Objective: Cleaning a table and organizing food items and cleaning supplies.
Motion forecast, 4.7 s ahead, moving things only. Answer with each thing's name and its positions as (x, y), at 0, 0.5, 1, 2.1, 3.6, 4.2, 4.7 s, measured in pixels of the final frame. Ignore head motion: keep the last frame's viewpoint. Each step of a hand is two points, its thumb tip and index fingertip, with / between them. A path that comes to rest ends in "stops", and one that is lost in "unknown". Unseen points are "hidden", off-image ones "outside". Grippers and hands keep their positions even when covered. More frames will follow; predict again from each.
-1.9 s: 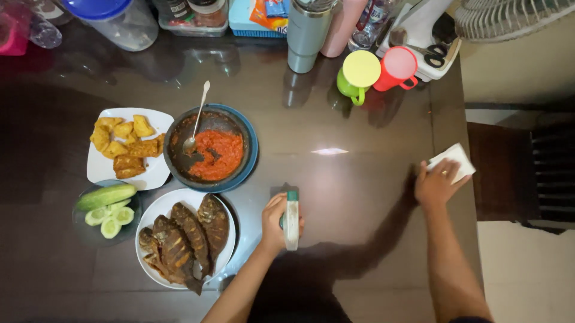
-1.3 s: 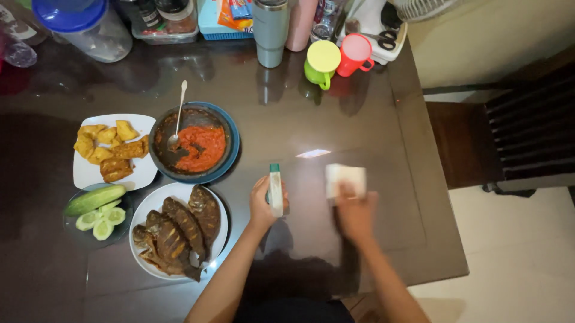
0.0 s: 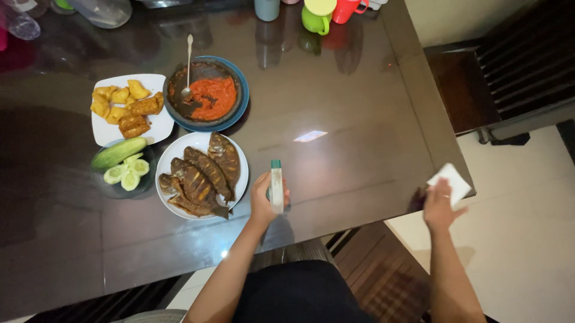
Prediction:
clear spray bottle with white trigger and green nozzle: (276, 189) (266, 210) (252, 219) (249, 217) (247, 201) (245, 200) (249, 197)
folded white paper towel: (449, 185) (286, 185) (407, 144) (413, 150) (283, 207) (430, 194) (270, 245)
left hand: (288, 191)/(282, 182) (277, 208)/(271, 198) (263, 217)/(255, 204) (261, 214)/(248, 206) (259, 202)/(253, 194) (261, 201)/(254, 194) (263, 200)/(256, 193)
right hand: (426, 187)/(440, 174) (286, 209)/(286, 188) (383, 148)/(395, 134) (390, 146)/(405, 138) (276, 238)/(280, 212) (413, 200)/(420, 185) (263, 285)/(263, 253)

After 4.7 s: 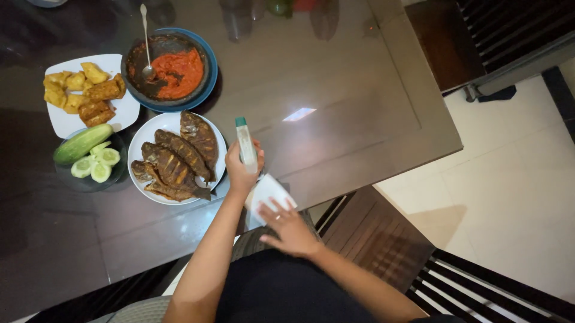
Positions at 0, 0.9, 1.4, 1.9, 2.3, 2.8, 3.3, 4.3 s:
clear spray bottle with white trigger and green nozzle: (247, 149) (249, 149) (243, 154) (256, 151) (269, 140) (269, 133) (289, 132) (273, 154)
folded white paper towel: (270, 197) (303, 168) (390, 155) (363, 138) (392, 114) (426, 143) (330, 156) (227, 195)
left hand: (262, 151)/(255, 145) (259, 153)/(253, 144) (260, 153)/(253, 149) (279, 147)/(272, 144) (291, 135)/(284, 130) (290, 127)/(276, 109) (304, 136)/(291, 111) (277, 168)/(264, 140)
right hand: (265, 235)/(263, 205) (285, 196)/(298, 171) (367, 170)/(379, 152) (340, 156)/(355, 136) (376, 135)/(384, 114) (399, 149)/(417, 137) (319, 167)/(319, 160) (238, 227)/(226, 207)

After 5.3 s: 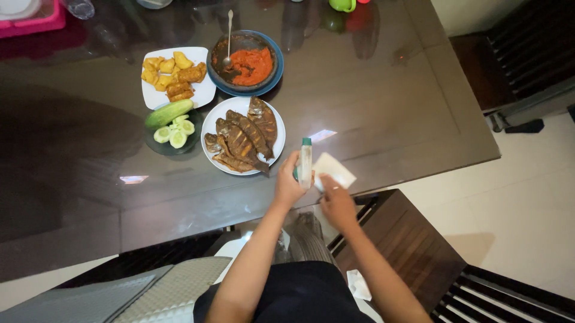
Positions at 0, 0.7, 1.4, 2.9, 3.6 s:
clear spray bottle with white trigger and green nozzle: (304, 166) (311, 162) (350, 120) (359, 105) (359, 105)
folded white paper towel: (332, 172) (333, 160) (404, 137) (363, 152) (360, 144)
left hand: (314, 173)/(304, 156) (321, 168)/(308, 146) (356, 129)/(345, 112) (320, 145)/(308, 122) (291, 165)/(292, 153)
right hand: (325, 197)/(323, 176) (329, 179)/(324, 160) (385, 160)/(392, 141) (352, 168)/(352, 152) (309, 168)/(312, 161)

